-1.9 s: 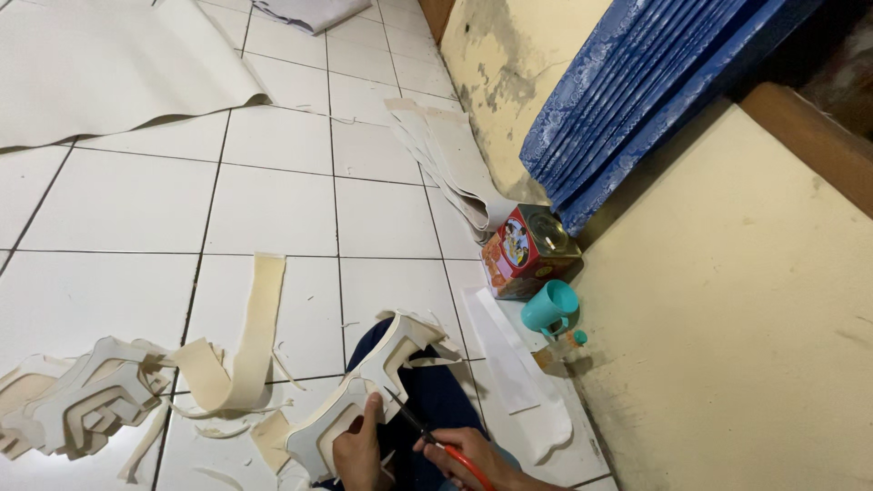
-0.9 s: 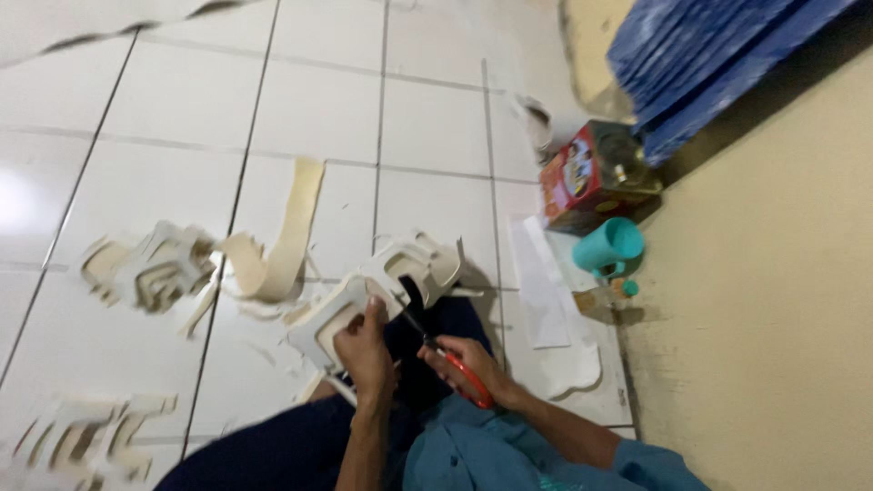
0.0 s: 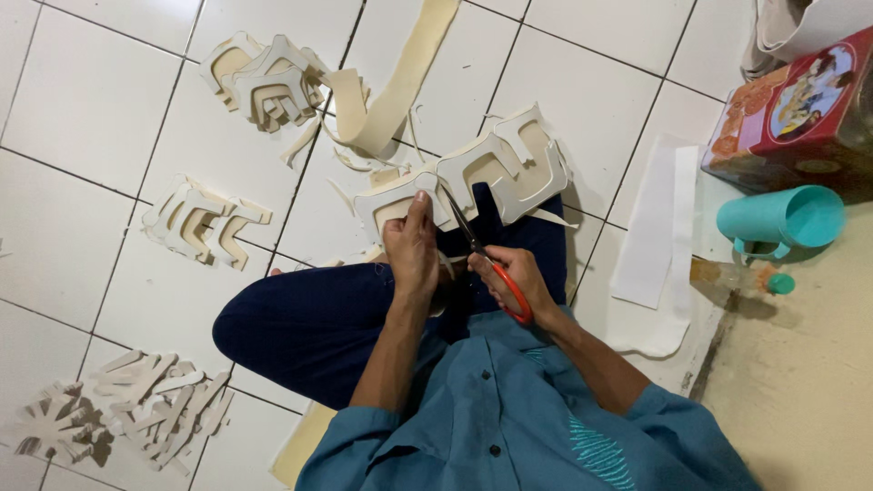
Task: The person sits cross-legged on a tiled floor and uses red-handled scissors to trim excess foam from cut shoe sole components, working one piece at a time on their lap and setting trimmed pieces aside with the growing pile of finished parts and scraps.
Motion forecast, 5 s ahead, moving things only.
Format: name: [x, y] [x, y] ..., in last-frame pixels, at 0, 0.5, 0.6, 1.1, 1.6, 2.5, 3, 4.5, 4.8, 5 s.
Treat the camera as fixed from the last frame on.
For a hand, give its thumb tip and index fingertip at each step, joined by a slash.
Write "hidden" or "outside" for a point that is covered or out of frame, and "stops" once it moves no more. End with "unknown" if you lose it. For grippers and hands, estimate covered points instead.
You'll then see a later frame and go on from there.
red-handled scissors: [483, 255] [481, 239] [487, 237] [489, 240] [481, 258] [476, 249] [480, 239] [555, 208] [553, 214] [539, 253]
cream foam sheet with white cutouts: [491, 170] [511, 164] [511, 164] [511, 164] [511, 164] [511, 164] [511, 164] [491, 171] [500, 167] [486, 144]
white U-shaped sole piece: [396, 205] [396, 210] [386, 208] [368, 191] [378, 201] [430, 246] [384, 262] [198, 215] stops
white U-shaped sole piece: hidden hidden hidden hidden hidden hidden hidden [454, 199] [456, 192] [444, 174]
left hand: [420, 192]/[420, 213] [423, 197]/[424, 202] [415, 199]/[415, 202] [414, 211]/[400, 173] [410, 208]/[409, 191] [427, 215]/[424, 192] [388, 230]/[387, 208] [429, 200]/[431, 206] [473, 182]/[470, 173] [466, 164]/[464, 155]
right hand: [473, 256]/[472, 273] [477, 240]/[472, 259] [480, 240]/[469, 252] [484, 252]/[466, 252] [479, 267]/[470, 277] [478, 260]/[468, 271] [477, 250]/[475, 263] [533, 207]/[552, 175] [533, 223]/[552, 194] [528, 257]/[522, 261]

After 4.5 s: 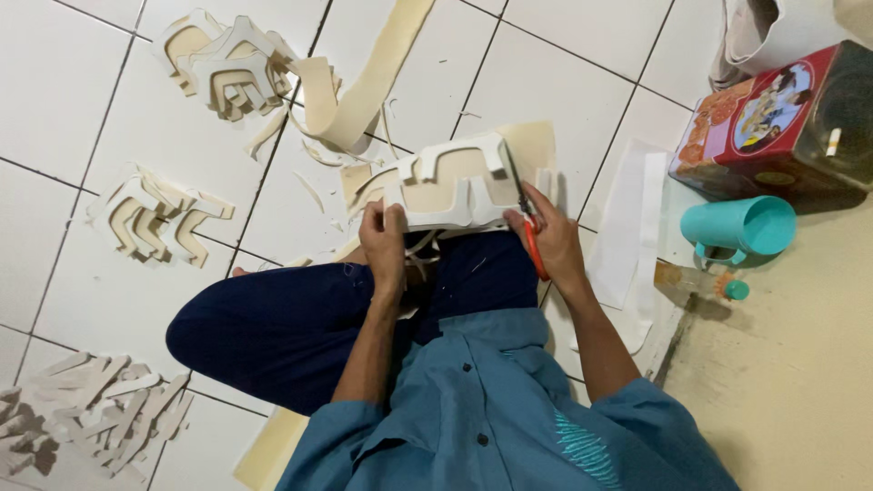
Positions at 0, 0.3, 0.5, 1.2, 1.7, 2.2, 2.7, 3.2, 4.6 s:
red-handled scissors: [527, 218] [525, 224] [510, 262] [492, 247] [510, 247] [590, 235] [543, 245] [516, 259] [538, 282]
cream foam sheet with white cutouts: [464, 177] [473, 173] [459, 149] [464, 166] [480, 162] [545, 128] [511, 177] [502, 186] [518, 187]
white U-shaped sole piece: [426, 205] [428, 197] [416, 178] [423, 206] [418, 184] [478, 119] [470, 173] [454, 182] [537, 225]
left hand: [400, 205]/[402, 210] [445, 188]/[443, 177] [438, 169]/[436, 158] [452, 199]/[447, 190] [449, 195]/[453, 186] [509, 164]/[515, 145] [466, 216]/[471, 202] [463, 216]/[464, 191] [508, 216]/[503, 192]
right hand: [505, 216]/[524, 183] [504, 232]/[524, 203] [499, 267]/[493, 269] [490, 251]/[474, 262] [514, 248]/[489, 260] [569, 242]/[573, 242] [540, 252]/[533, 259] [517, 257]/[494, 265] [539, 274]/[511, 268]

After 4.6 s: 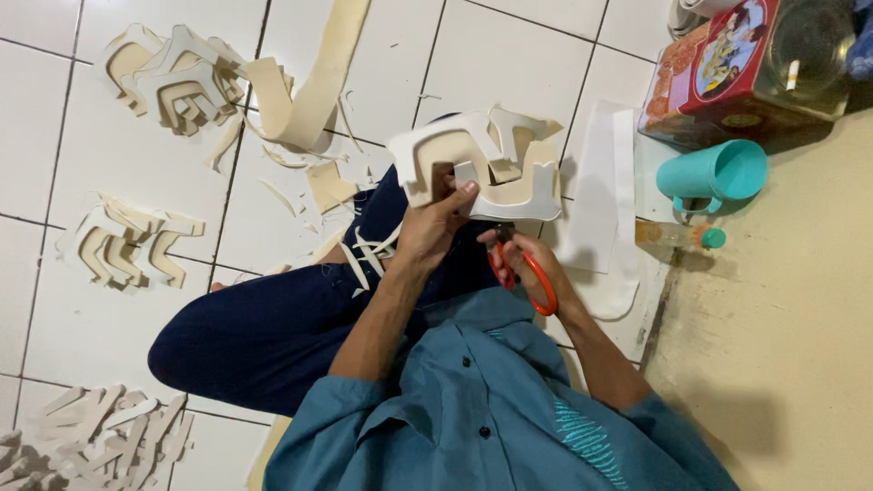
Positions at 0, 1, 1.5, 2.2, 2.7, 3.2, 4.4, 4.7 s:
red-handled scissors: [510, 252] [486, 251] [503, 211] [437, 233] [417, 254] [391, 281] [386, 231] [362, 250]
cream foam sheet with white cutouts: [477, 158] [466, 163] [444, 160] [454, 164] [336, 156] [319, 201] [349, 146] [344, 124]
white U-shaped sole piece: [502, 195] [412, 223] [387, 219] [389, 241] [372, 253] [323, 269] [260, 211] [277, 219]
left hand: [471, 189]/[464, 165] [377, 212]/[377, 174] [338, 201]/[329, 148] [357, 231]/[356, 176] [319, 239]/[330, 221] [264, 244]/[275, 221] [244, 233]/[235, 216] [279, 230]/[263, 219]
right hand: [509, 243]/[484, 242] [491, 252]/[469, 267] [476, 217]/[484, 194] [436, 241]/[437, 255] [419, 254]/[410, 271] [394, 300]/[383, 286] [379, 233]/[377, 245] [354, 261]/[350, 260]

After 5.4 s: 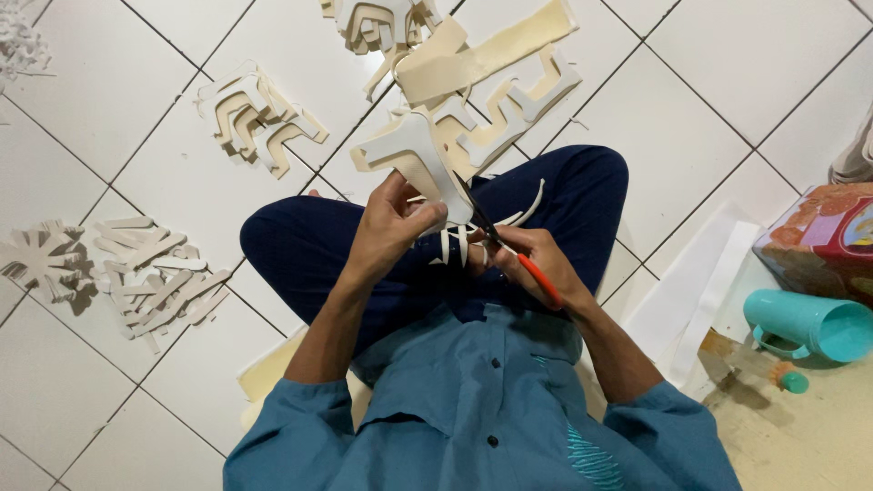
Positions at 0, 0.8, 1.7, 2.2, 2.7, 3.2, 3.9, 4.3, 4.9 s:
red-handled scissors: [499, 243] [506, 251] [509, 244] [480, 242] [537, 234] [570, 242] [582, 245] [728, 244] [599, 316]
cream foam sheet with white cutouts: [499, 112] [499, 112] [499, 112] [499, 112] [499, 112] [500, 105] [533, 152] [698, 118] [581, 218]
white U-shaped sole piece: [416, 161] [448, 194] [433, 230] [173, 83] [254, 141] stops
white U-shaped sole piece: [447, 117] [447, 117] [447, 117] [447, 117] [447, 117] [460, 112] [504, 149] [669, 103] [551, 230]
long cream foam strip: [480, 57] [480, 57] [480, 57] [480, 57] [480, 57] [480, 57] [430, 78] [473, 91] [488, 110]
left hand: [441, 208]/[439, 177] [459, 197]/[458, 171] [434, 201]/[436, 171] [125, 106]/[111, 98] [404, 105]/[388, 82] [460, 126]/[445, 125] [531, 175]/[527, 152] [665, 159]/[673, 128] [565, 256]/[565, 237]
right hand: [501, 254]/[476, 239] [496, 249]/[484, 263] [508, 249]/[500, 266] [482, 240]/[467, 257] [541, 232]/[519, 248] [576, 238]/[549, 255] [573, 247]/[560, 219] [718, 260]/[691, 223] [599, 317]/[574, 312]

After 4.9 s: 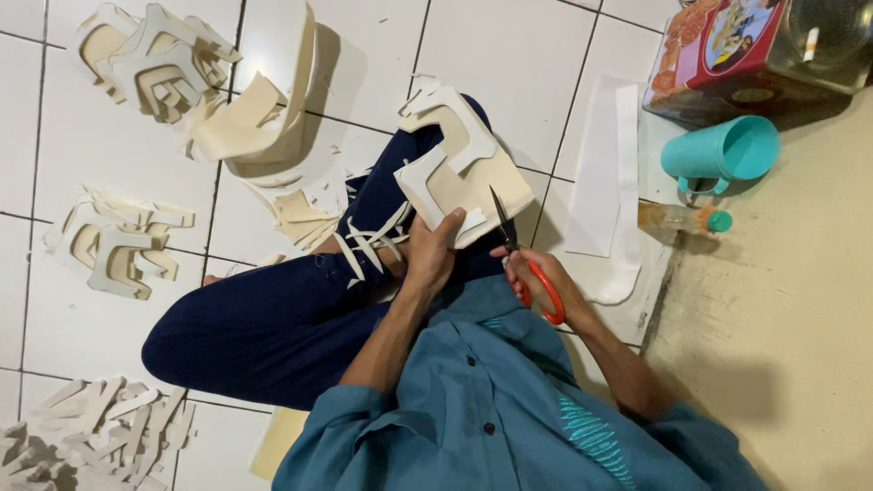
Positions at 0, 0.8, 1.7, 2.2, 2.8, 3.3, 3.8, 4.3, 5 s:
red-handled scissors: [516, 252] [502, 236] [528, 266] [534, 262] [532, 260] [525, 252] [509, 239] [437, 221] [424, 231]
cream foam sheet with white cutouts: [464, 164] [429, 163] [456, 171] [476, 145] [481, 149] [455, 153] [442, 154] stops
white U-shaped sole piece: [436, 194] [404, 204] [457, 235] [502, 200] [534, 214] [471, 252] [442, 266] [330, 167] [297, 181]
left hand: [460, 212]/[453, 192] [426, 227]/[422, 210] [455, 230]/[452, 210] [463, 173]/[478, 162] [502, 199]/[489, 165] [449, 227]/[455, 191] [422, 232]/[425, 194] [361, 178]/[356, 192] [342, 205]/[339, 187]
right hand: [513, 255]/[495, 258] [495, 240]/[502, 262] [504, 255]/[511, 281] [537, 250]/[510, 266] [527, 229]/[503, 247] [522, 247]/[509, 272] [501, 232]/[505, 260] [435, 225]/[418, 227] [422, 240]/[402, 240]

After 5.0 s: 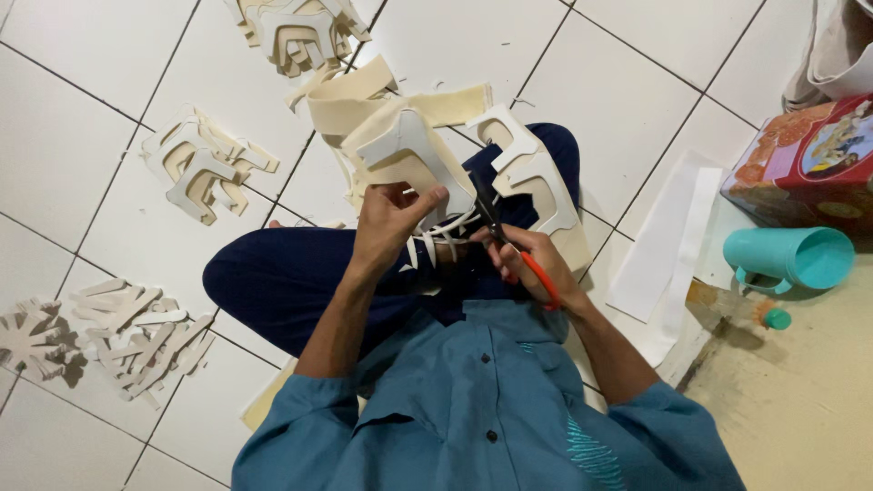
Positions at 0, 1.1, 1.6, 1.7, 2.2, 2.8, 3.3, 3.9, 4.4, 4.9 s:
red-handled scissors: [505, 241] [508, 246] [513, 236] [513, 245] [525, 237] [542, 249] [508, 238] [483, 228] [435, 231] [537, 189]
cream foam sheet with white cutouts: [532, 177] [532, 177] [532, 177] [532, 177] [532, 177] [532, 177] [532, 177] [532, 177] [532, 177] [514, 159]
white U-shaped sole piece: [409, 161] [453, 198] [446, 219] [440, 218] [439, 217] [433, 199] [371, 182] [335, 204] [144, 169] [144, 169]
left hand: [441, 194]/[440, 178] [446, 174]/[450, 161] [458, 192]/[457, 180] [453, 201]/[450, 182] [455, 210]/[451, 186] [445, 203]/[440, 185] [419, 213]/[424, 200] [320, 187]/[301, 175] [152, 175]/[95, 183] [419, 187]/[416, 185]
right hand: [506, 248]/[477, 244] [503, 249]/[485, 259] [512, 244]/[494, 255] [519, 253]/[489, 252] [528, 242]/[511, 260] [577, 246]/[521, 278] [478, 267]/[506, 222] [470, 240]/[466, 233] [426, 242]/[423, 242] [511, 199]/[537, 175]

